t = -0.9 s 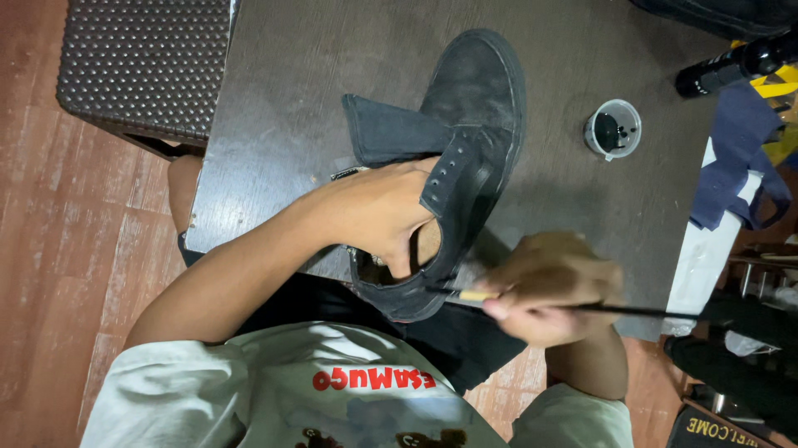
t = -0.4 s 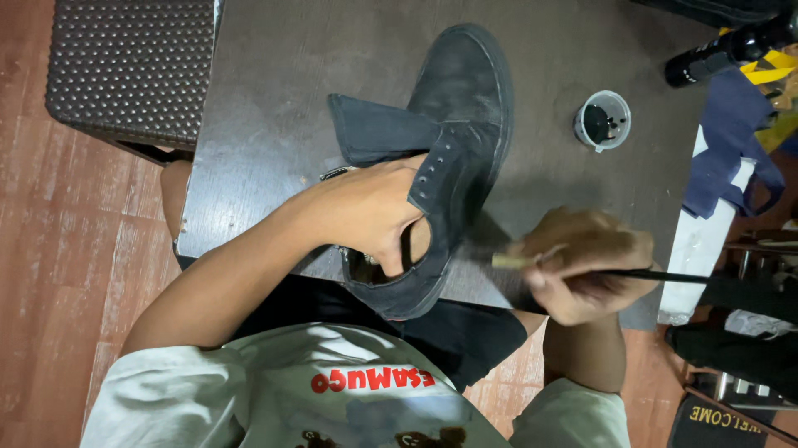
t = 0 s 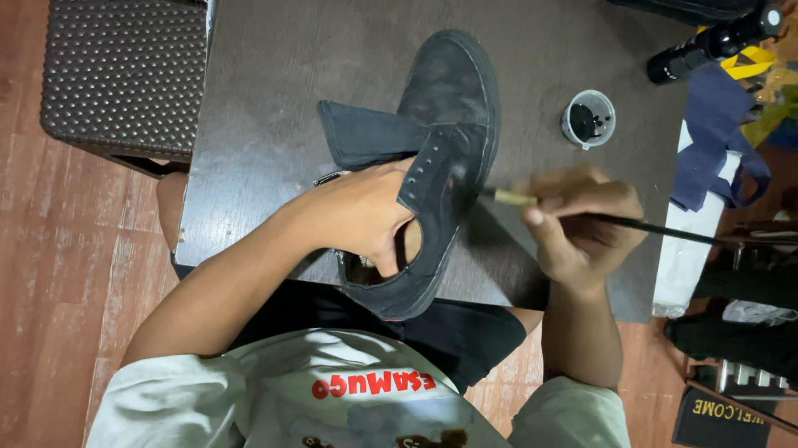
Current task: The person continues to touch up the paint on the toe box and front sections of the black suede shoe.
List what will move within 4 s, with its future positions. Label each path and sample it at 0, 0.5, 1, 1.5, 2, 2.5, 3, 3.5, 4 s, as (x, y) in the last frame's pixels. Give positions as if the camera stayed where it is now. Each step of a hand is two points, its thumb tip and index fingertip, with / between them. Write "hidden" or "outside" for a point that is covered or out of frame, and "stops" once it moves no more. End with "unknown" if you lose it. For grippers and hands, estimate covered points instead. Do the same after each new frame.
black suede shoe: (430, 174) (392, 89) (332, 54) (395, 202) (532, 250) (566, 245) (573, 237) (569, 231) (571, 226)
black-handled paintbrush: (598, 217) (687, 186) (587, 184) (685, 201) (724, 206) (785, 227) outside outside outside
left hand: (392, 272)/(425, 232) (391, 224)/(397, 135) (365, 200)/(352, 157) (341, 294)/(352, 252) (431, 304)/(451, 275) (437, 224)/(417, 236) (475, 256)/(501, 208) (545, 208)/(526, 199) (491, 213)/(497, 196)
right hand: (530, 207)/(554, 211) (680, 161)/(682, 148) (567, 159)/(555, 138) (578, 275)/(716, 122) (648, 268)/(739, 116) (658, 279)/outside (669, 274)/outside (674, 275)/outside (685, 273)/outside

